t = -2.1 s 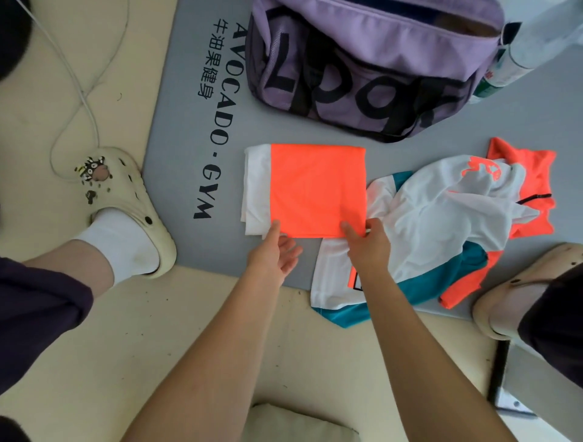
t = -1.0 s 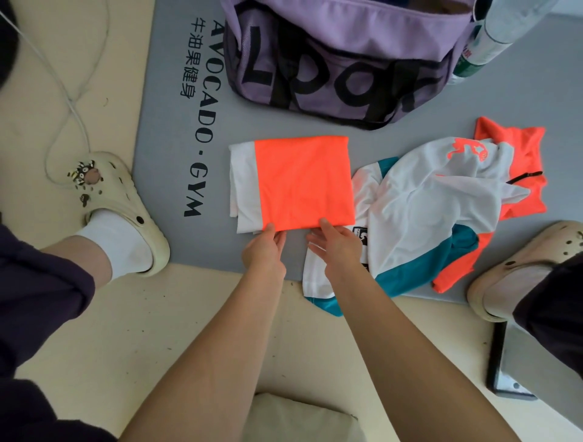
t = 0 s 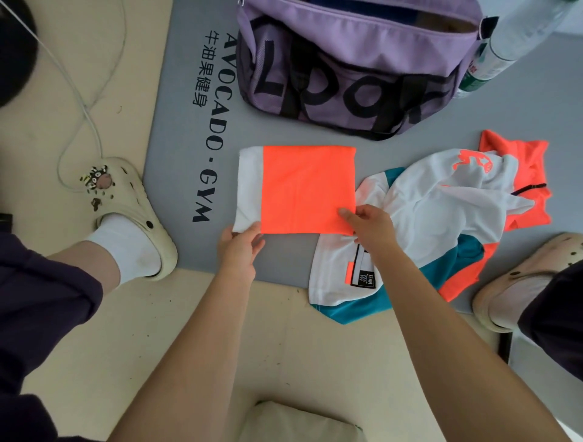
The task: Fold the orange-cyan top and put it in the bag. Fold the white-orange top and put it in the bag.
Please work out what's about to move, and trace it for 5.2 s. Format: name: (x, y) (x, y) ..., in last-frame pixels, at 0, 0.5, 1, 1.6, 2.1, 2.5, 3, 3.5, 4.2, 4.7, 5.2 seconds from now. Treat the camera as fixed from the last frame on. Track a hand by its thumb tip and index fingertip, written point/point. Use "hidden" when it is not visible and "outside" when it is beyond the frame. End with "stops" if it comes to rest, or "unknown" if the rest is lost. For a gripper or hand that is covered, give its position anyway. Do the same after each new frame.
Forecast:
folded orange and white garment: (296, 190) (297, 189) (295, 188) (296, 197) (373, 3) (361, 18) (358, 24) (352, 8) stops
orange, white and teal zip top: (430, 225) (430, 225) (430, 225) (430, 225) (430, 225) (430, 225) (430, 225) (430, 225) (392, 265) hidden hidden
left hand: (260, 223)/(251, 223) (250, 197)/(236, 191) (275, 175)/(254, 146) (280, 183)/(272, 187) outside outside outside (396, 134)/(386, 144) (400, 192)/(390, 207) unknown
right hand: (342, 207)/(347, 220) (339, 189)/(358, 182) (317, 177)/(335, 146) (314, 192)/(325, 196) outside/(415, 19) outside/(409, 10) (407, 20)/(424, 44) (473, 164)/(484, 168) (361, 253)/(351, 253) unknown

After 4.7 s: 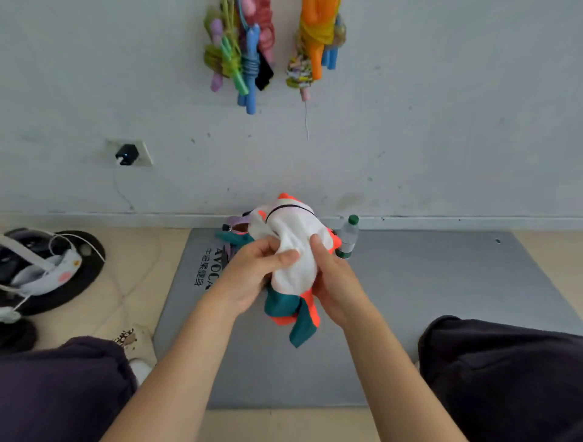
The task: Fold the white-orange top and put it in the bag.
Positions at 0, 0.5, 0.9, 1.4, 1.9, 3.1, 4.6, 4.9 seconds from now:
orange, white and teal zip top: (290, 266) (290, 279) (308, 309) (288, 289) (271, 320) (305, 310) (294, 333) (282, 318)
left hand: (298, 257)/(294, 255) (257, 200)/(237, 229) (295, 242)/(303, 260) (272, 236)/(281, 240) (270, 236)/(267, 220) (245, 225)/(258, 230) (229, 287)/(225, 285) (218, 234)/(213, 246)
right hand: (311, 234)/(292, 242) (302, 214)/(286, 204) (304, 262)/(290, 251) (312, 244)/(315, 260) (327, 222)/(298, 243) (365, 212)/(360, 229) (357, 285)/(344, 286) (367, 233)/(357, 236)

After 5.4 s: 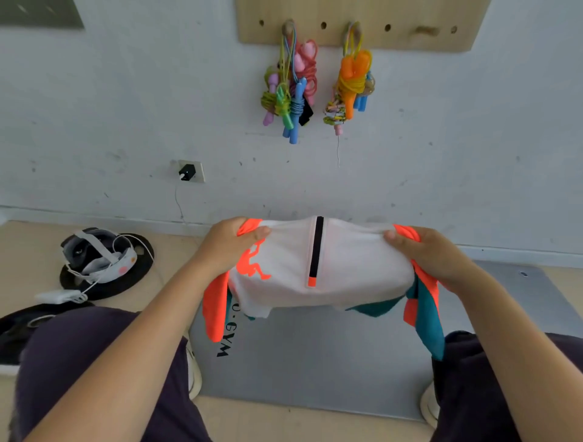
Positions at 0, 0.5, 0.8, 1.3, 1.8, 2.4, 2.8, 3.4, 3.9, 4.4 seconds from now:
orange, white and teal zip top: (321, 273) (321, 294) (308, 381) (305, 369) (306, 365) (303, 372) stops
left hand: (266, 228)/(257, 241) (267, 198)/(269, 187) (269, 316)/(270, 318) (271, 318)/(259, 300) (241, 306)/(239, 299) (252, 332)/(243, 318) (246, 362)/(238, 373) (244, 355)/(243, 359) (228, 350)/(231, 351) (242, 347)/(239, 352)
right hand: (384, 232)/(380, 240) (379, 198)/(375, 196) (341, 314)/(339, 317) (339, 321)/(338, 312) (376, 316)/(378, 306) (363, 342)/(379, 331) (348, 357)/(356, 368) (359, 351)/(361, 354) (373, 351)/(372, 357) (321, 351)/(338, 345)

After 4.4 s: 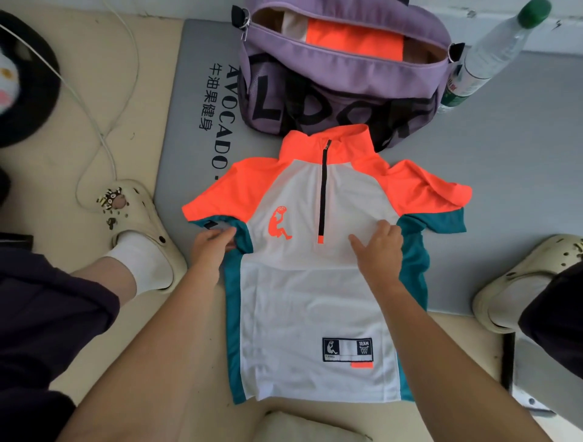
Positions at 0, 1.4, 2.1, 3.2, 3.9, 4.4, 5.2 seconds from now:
left hand: (234, 228)/(231, 233) (228, 231)/(231, 237) (242, 226)/(241, 228) (227, 216)/(229, 207) (215, 192)/(217, 195) (279, 203)/(274, 191) (272, 198)/(240, 203)
right hand: (352, 237)/(378, 227) (415, 238)/(422, 248) (420, 223)/(425, 237) (418, 226)/(414, 218) (424, 197)/(425, 203) (366, 207)/(369, 193) (377, 209)/(410, 209)

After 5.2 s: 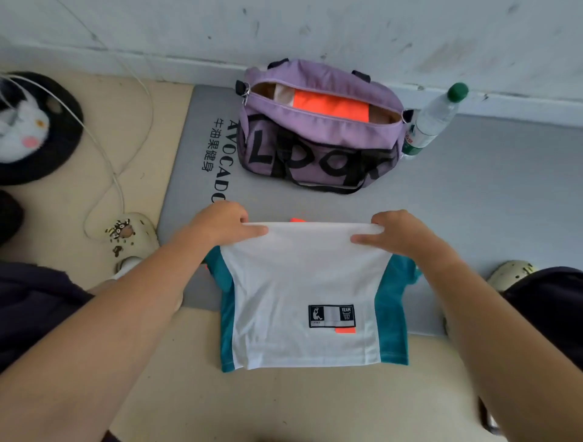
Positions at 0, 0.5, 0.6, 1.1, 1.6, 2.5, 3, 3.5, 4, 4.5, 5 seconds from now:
orange, white and teal zip top: (310, 287) (327, 154) (320, 185) (312, 267) (313, 262) (311, 256) (313, 264) (313, 263) (313, 256) stops
left hand: (264, 226)/(236, 231) (246, 131)/(201, 138) (255, 176)/(224, 166) (282, 276)/(281, 253) (274, 233)/(264, 209) (274, 203)/(269, 194) (294, 242)/(279, 215) (276, 229)/(271, 232) (270, 213)/(262, 218) (319, 270)/(315, 235) (395, 288)/(380, 267)
right hand: (352, 236)/(380, 236) (431, 123)/(455, 157) (410, 165)/(430, 195) (345, 274)/(345, 249) (375, 235)/(382, 223) (364, 196)/(371, 186) (340, 245)/(354, 217) (343, 234)/(350, 235) (355, 218)/(359, 220) (418, 256)/(422, 252) (380, 253)/(379, 257)

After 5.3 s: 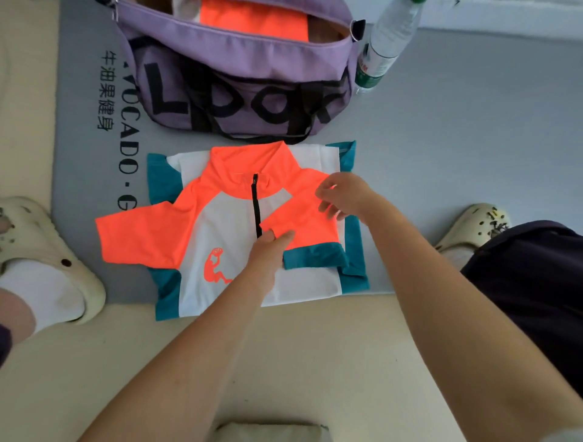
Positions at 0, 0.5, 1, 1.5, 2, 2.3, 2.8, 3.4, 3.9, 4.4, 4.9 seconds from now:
orange, white and teal zip top: (255, 226) (255, 225) (256, 227) (256, 225) (254, 227) (254, 226) (254, 227) (270, 226) (259, 225) stops
left hand: (294, 232)/(294, 226) (267, 236)/(258, 222) (273, 245)/(271, 239) (270, 226)/(260, 209) (283, 263)/(270, 281) (276, 258)/(270, 269) (278, 263)/(272, 272) (158, 216)/(142, 200) (146, 226)/(129, 235) (183, 218)/(183, 197) (183, 206)/(175, 199)
right hand: (319, 192)/(318, 195) (321, 184)/(322, 180) (336, 261)/(348, 264) (329, 233)/(343, 232) (350, 279)/(362, 270) (373, 276)/(364, 291) (360, 263)/(358, 271) (225, 234)/(235, 213) (208, 221)/(214, 224) (239, 240)/(243, 231) (247, 223)/(256, 226)

